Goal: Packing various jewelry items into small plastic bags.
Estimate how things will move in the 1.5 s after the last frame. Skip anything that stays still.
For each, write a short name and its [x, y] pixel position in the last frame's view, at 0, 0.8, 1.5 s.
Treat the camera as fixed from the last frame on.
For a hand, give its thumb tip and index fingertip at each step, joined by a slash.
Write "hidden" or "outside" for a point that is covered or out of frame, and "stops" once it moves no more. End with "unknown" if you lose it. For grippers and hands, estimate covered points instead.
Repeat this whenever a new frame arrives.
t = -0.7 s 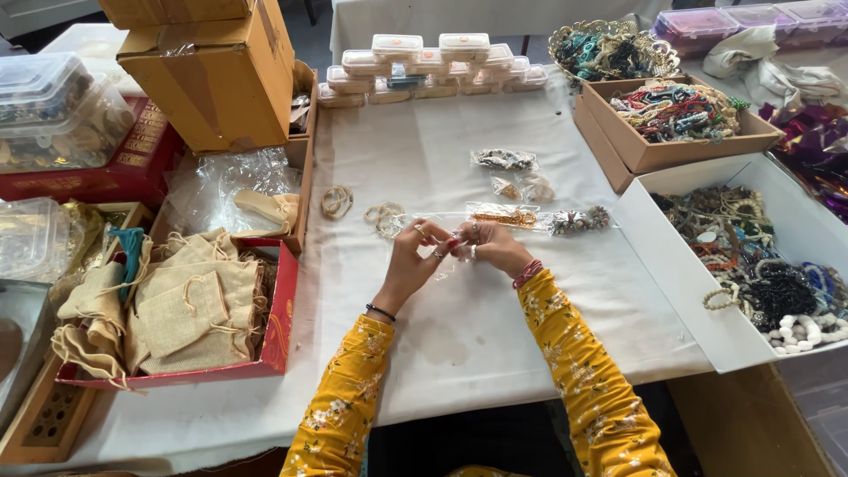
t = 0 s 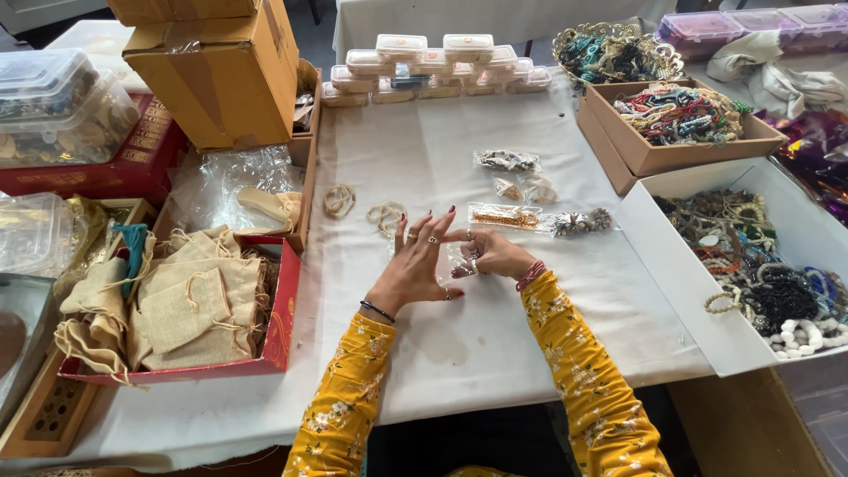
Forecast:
small clear plastic bag: [460, 261] [333, 209] [434, 244]
pale cream beaded jewelry strand: [387, 217] [389, 217] [471, 231]
left hand: [463, 299]/[449, 212] [374, 202]/[286, 175] [446, 268]/[413, 197]
right hand: [462, 270]/[442, 238] [390, 229]/[395, 197] [488, 222]/[482, 215]

